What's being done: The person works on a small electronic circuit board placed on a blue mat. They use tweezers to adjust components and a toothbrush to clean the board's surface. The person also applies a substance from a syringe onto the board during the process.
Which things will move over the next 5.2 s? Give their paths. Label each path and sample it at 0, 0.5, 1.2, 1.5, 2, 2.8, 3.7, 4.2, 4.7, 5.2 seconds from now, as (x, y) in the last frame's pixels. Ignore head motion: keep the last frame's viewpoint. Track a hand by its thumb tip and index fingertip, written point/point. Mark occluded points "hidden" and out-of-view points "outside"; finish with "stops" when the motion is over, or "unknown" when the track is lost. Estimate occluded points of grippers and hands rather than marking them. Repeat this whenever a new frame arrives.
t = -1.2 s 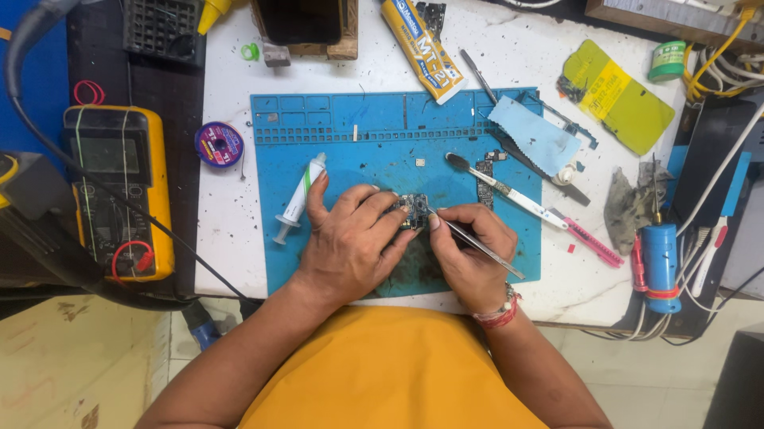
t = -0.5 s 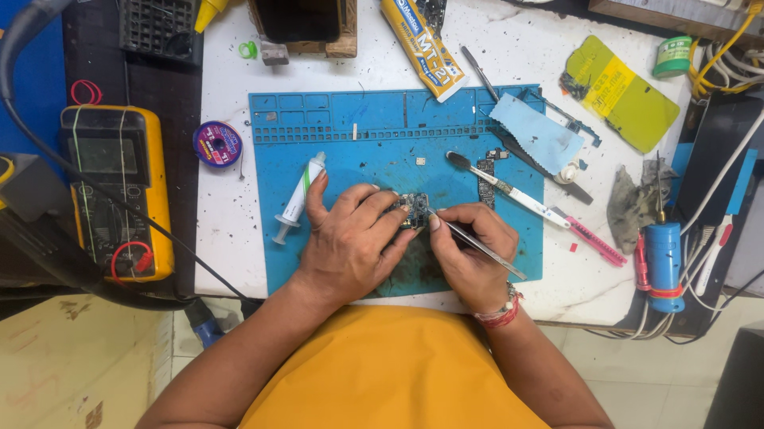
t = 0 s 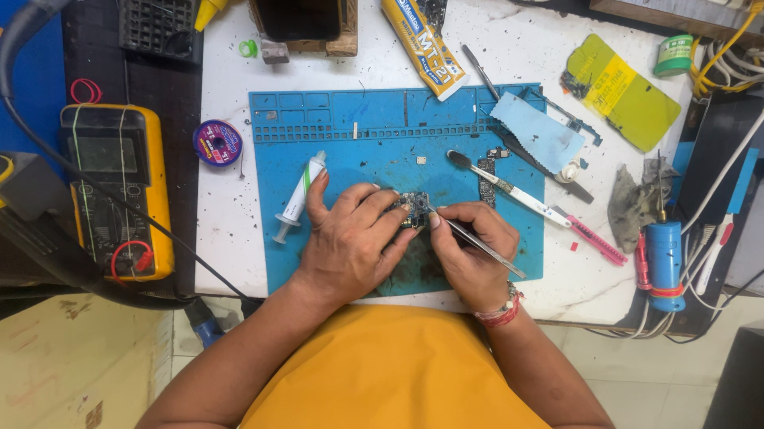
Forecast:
white syringe with green stripe: (301, 195) (301, 195) (301, 195) (301, 195) (301, 195) (301, 195) (301, 195) (301, 195) (301, 195) (319, 194)
left hand: (410, 234)/(403, 211) (411, 234)/(403, 210) (411, 233)/(404, 210) (411, 234)/(403, 210) (411, 233)/(405, 210) (410, 233)/(404, 210) (411, 233)/(404, 210) (411, 235)/(402, 209) (410, 246)/(396, 238) (343, 201)/(328, 180)
right hand: (436, 216)/(445, 214) (436, 215)/(445, 213) (435, 215)/(445, 212) (436, 215)/(445, 213) (436, 216)/(445, 213) (436, 214)/(445, 213) (436, 214)/(445, 211) (440, 218)/(449, 216) (451, 229)/(457, 224) (442, 235)/(449, 214)

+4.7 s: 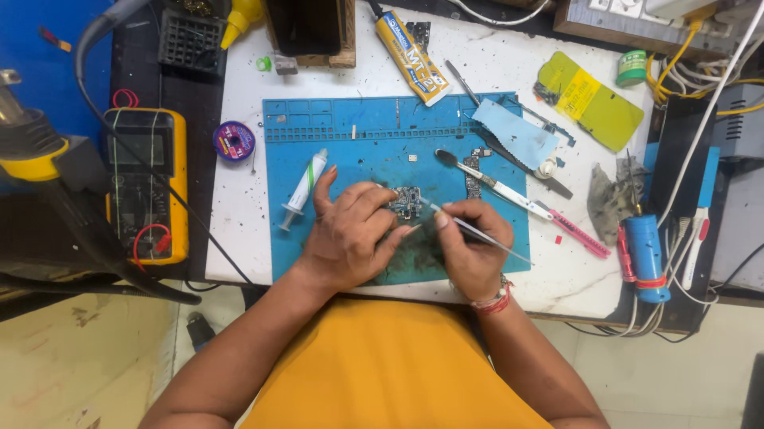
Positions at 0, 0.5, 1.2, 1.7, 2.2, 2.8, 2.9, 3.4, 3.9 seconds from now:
metal tweezers: (475, 231) (458, 224) (440, 217) (451, 207) (474, 220) (458, 224) stops
white syringe with green stripe: (304, 188) (323, 179) (353, 184) (357, 181) (301, 130) stops
left hand: (403, 229)/(390, 222) (343, 180)/(330, 161) (360, 183)/(350, 170) (364, 183)/(355, 168) (373, 183)/(356, 148) (407, 218)/(392, 181) stops
right hand: (441, 214)/(446, 210) (431, 214)/(437, 194) (411, 203)/(414, 193) (433, 203)/(432, 190) (451, 205)/(451, 190) (435, 209)/(438, 200) stops

